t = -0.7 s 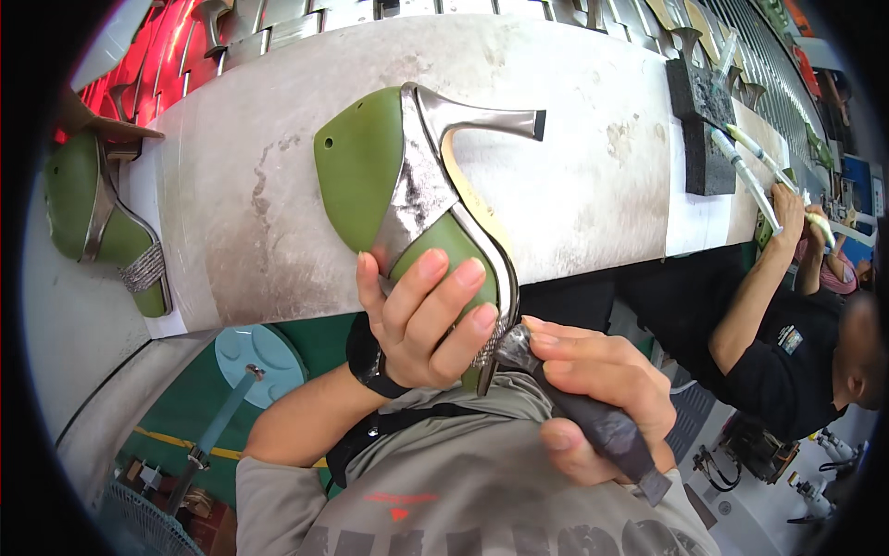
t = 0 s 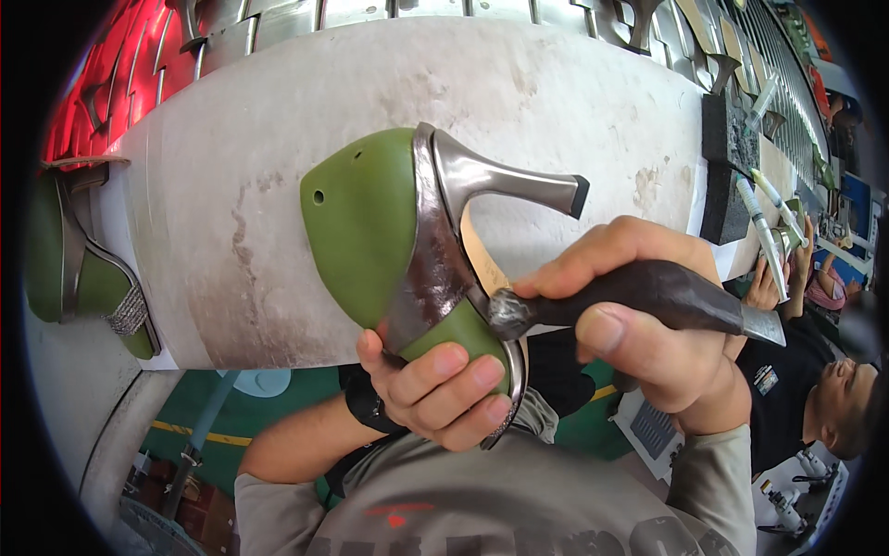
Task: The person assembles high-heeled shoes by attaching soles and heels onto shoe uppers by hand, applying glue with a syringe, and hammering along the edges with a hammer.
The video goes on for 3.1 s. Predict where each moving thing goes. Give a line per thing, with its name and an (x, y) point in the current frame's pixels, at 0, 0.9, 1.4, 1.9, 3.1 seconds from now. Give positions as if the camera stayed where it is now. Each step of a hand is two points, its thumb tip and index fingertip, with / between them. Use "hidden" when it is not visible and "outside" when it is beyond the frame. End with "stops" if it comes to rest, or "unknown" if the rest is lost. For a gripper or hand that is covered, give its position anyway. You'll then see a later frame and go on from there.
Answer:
silver high-heeled shoe on green last: (424, 264) (449, 257) (442, 262) (424, 272) outside
dark metal shoemaker's hammer: (639, 296) (656, 243) (642, 206) (679, 425) (592, 243)
left hand: (493, 370)/(504, 391) (509, 377)/(518, 384) (506, 378)/(514, 379) (506, 345)/(498, 365) (402, 288)/(396, 234)
right hand: (595, 324)/(559, 290) (609, 201)/(583, 216) (604, 137)/(570, 179) (729, 478)/(721, 441) outside

